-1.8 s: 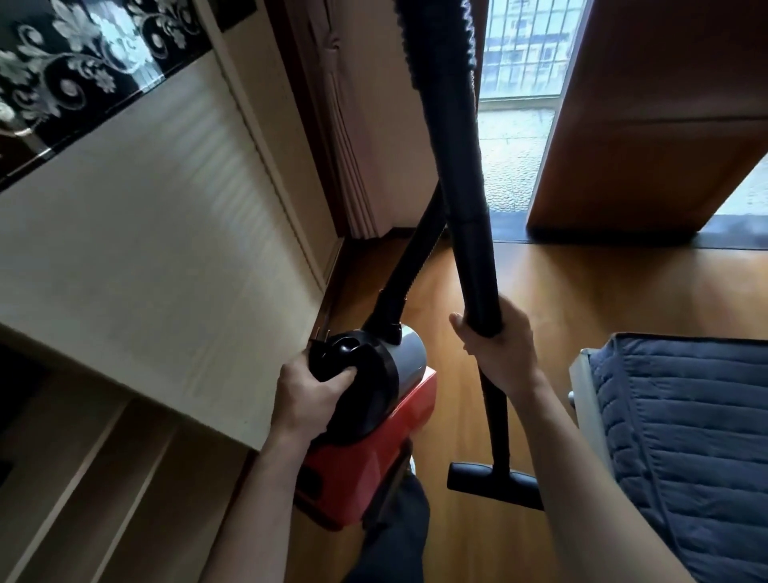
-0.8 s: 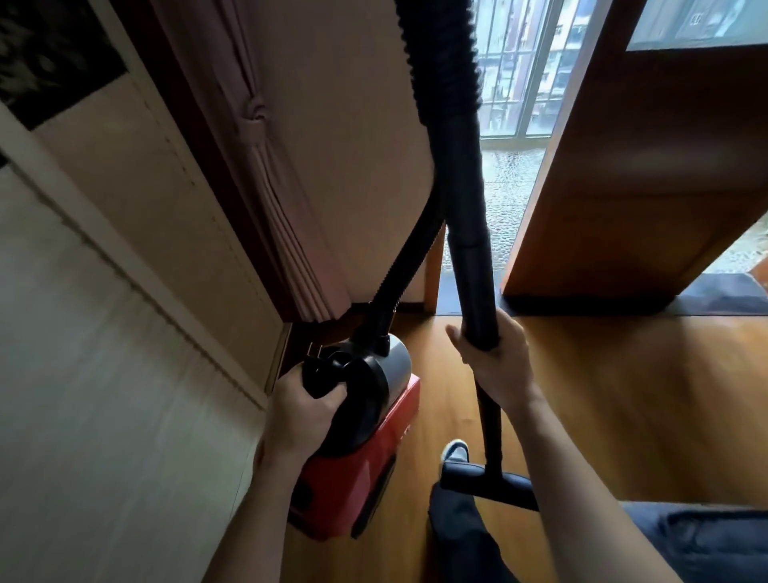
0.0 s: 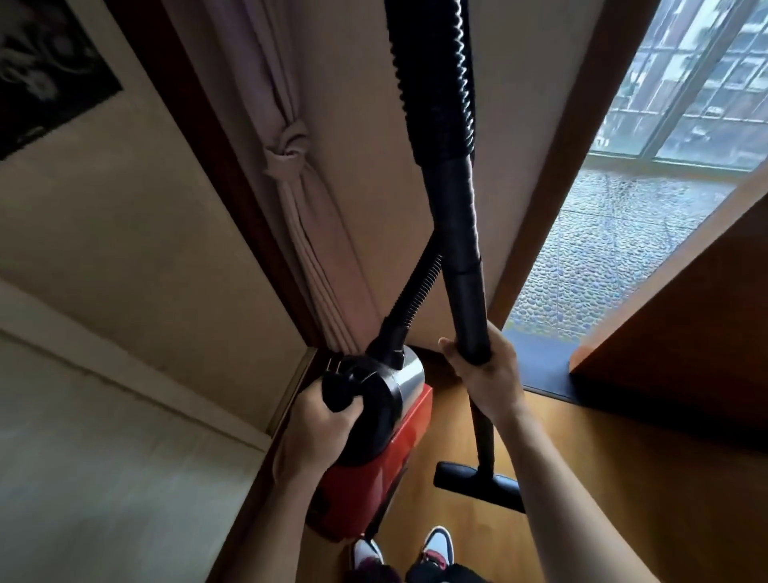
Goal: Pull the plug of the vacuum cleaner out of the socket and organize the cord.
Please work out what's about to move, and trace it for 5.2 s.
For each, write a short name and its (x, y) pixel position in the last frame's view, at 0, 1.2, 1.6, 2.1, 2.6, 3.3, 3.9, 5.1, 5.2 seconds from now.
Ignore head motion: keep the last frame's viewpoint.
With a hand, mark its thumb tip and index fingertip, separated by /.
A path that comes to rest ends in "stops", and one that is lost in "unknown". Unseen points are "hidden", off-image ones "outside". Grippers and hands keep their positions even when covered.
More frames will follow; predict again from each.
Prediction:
red and black vacuum cleaner: (372, 445) (372, 439) (384, 440) (400, 430) (401, 430) (400, 437) (398, 437) (389, 438) (389, 438)
black vacuum wand with floor nozzle: (466, 288) (402, 323) (406, 339) (411, 334) (415, 336) (417, 343) (416, 345) (401, 396) (401, 396)
black power cord with plug: (334, 376) (356, 401) (372, 410) (386, 407) (387, 401) (385, 408) (383, 407) (362, 421) (354, 428)
left hand: (360, 400)/(356, 395) (368, 412)/(365, 411) (382, 415)/(377, 416) (397, 413)/(391, 415) (400, 403)/(391, 405) (397, 414)/(391, 415) (398, 412)/(393, 411) (370, 416)/(370, 421) (362, 424)/(362, 430)
right hand: (443, 340)/(455, 341) (389, 332)/(399, 336) (394, 327)/(401, 329) (400, 333)/(405, 331) (404, 339)/(408, 345) (405, 350)/(409, 353) (402, 351)/(407, 356) (417, 406)/(429, 389) (418, 417)/(428, 400)

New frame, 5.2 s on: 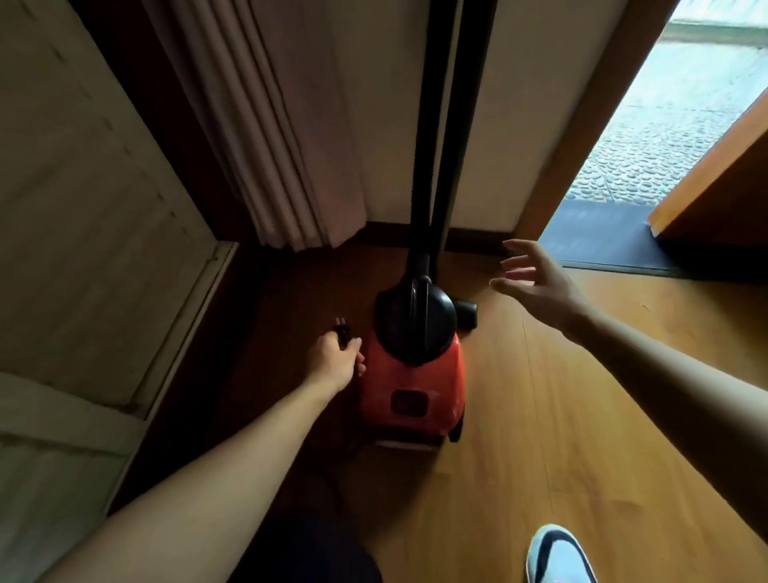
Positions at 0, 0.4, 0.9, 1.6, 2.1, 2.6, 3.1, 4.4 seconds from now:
black power cord with plug: (343, 334) (317, 525) (323, 538) (338, 531) (366, 533) (394, 525) (400, 546) (404, 529)
left hand: (354, 340)/(357, 351) (319, 445)/(302, 441) (346, 416)/(364, 367) (382, 460)/(390, 383) (372, 447)/(396, 383) (373, 441)/(397, 384) (372, 432)/(398, 384) (371, 419)/(396, 375)
right hand: (492, 286)/(504, 249) (499, 401)/(489, 352) (415, 488)/(403, 473) (356, 453)/(352, 452) (409, 457)/(402, 455) (444, 447)/(454, 471) (440, 455)/(423, 469) (429, 458)/(435, 474)

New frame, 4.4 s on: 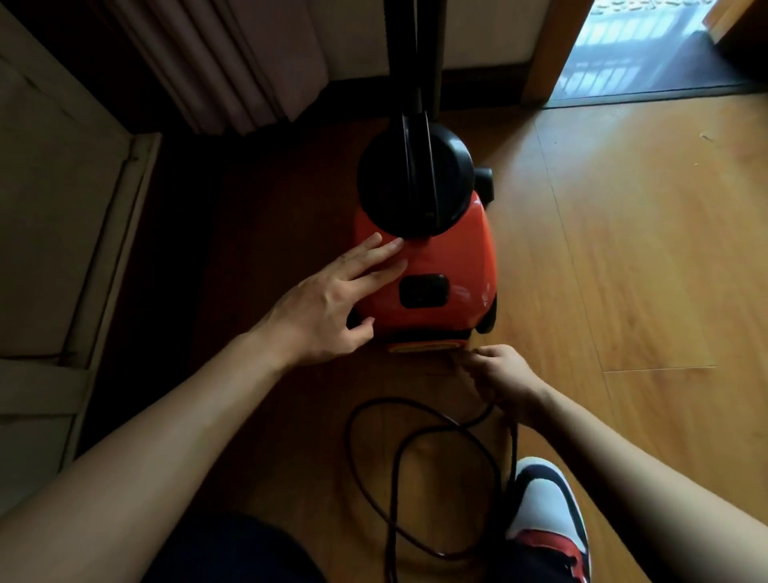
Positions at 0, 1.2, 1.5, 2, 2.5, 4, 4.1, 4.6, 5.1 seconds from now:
black power cord with plug: (438, 439) (401, 461) (412, 451) (484, 424) (477, 440) (457, 474) (462, 476) (518, 402) (493, 370)
left hand: (375, 318)/(400, 256) (377, 323)/(402, 257) (372, 320)/(399, 258) (386, 324)/(403, 259) (401, 316)/(414, 248) stops
right hand: (455, 355)/(466, 372) (374, 345)/(356, 383) (386, 354)/(385, 386) (482, 349)/(497, 368) (477, 319)/(458, 341) (449, 357)/(458, 371) (469, 352)/(497, 371) (554, 300)/(564, 329) (397, 376)/(366, 371)

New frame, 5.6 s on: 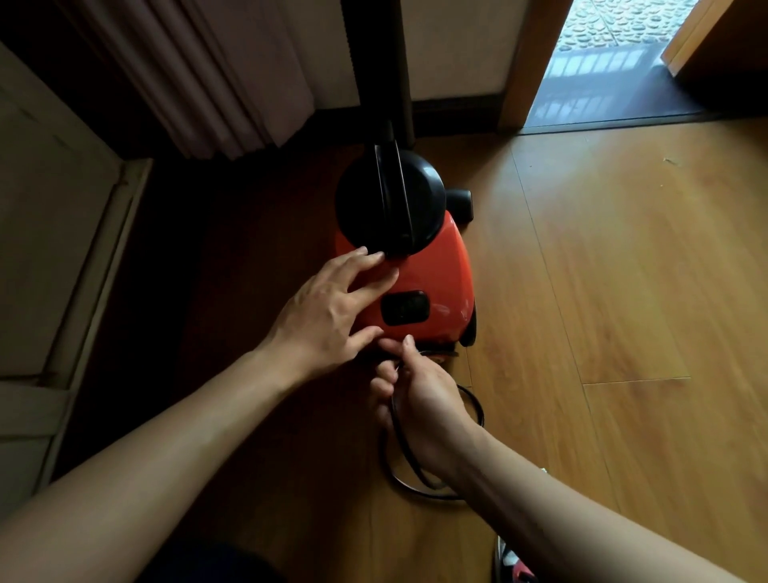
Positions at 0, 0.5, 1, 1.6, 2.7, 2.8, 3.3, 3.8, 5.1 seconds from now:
black power cord with plug: (408, 451) (406, 462) (471, 407) (470, 462) (420, 421) (404, 421) (450, 408) (448, 398) (485, 372)
right hand: (401, 338)/(370, 344) (433, 354)/(405, 380) (356, 355)/(340, 376) (383, 372)/(387, 395) (472, 323)/(485, 354) (462, 325)/(465, 360) (380, 353)/(356, 364) (355, 353)/(329, 383) (497, 375)/(511, 400)

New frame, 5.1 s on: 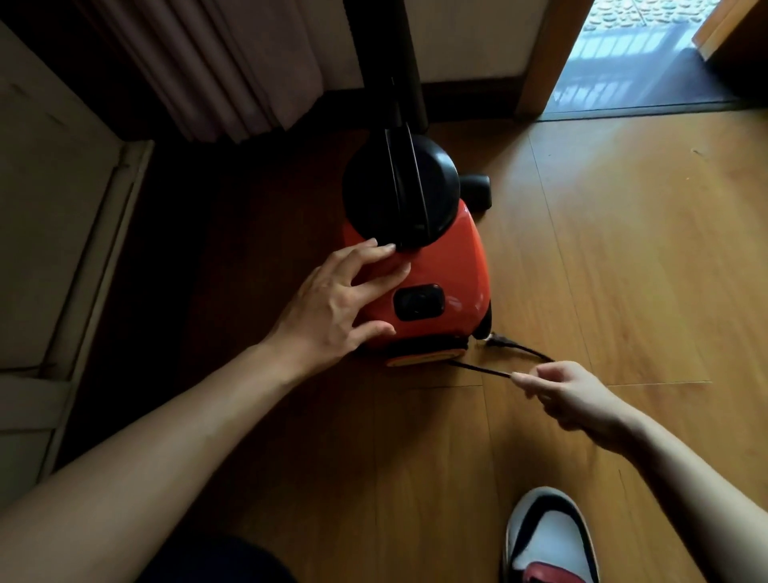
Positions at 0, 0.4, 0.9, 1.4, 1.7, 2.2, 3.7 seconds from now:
black power cord with plug: (498, 373) (508, 344) (528, 408) (424, 341) (406, 352) (460, 433) (452, 357)
right hand: (512, 376)/(525, 402) (514, 343)/(503, 360) (501, 330)/(497, 343) (402, 354)/(378, 366) (350, 374)/(330, 385) (403, 366)/(400, 364) (468, 383)/(471, 370)

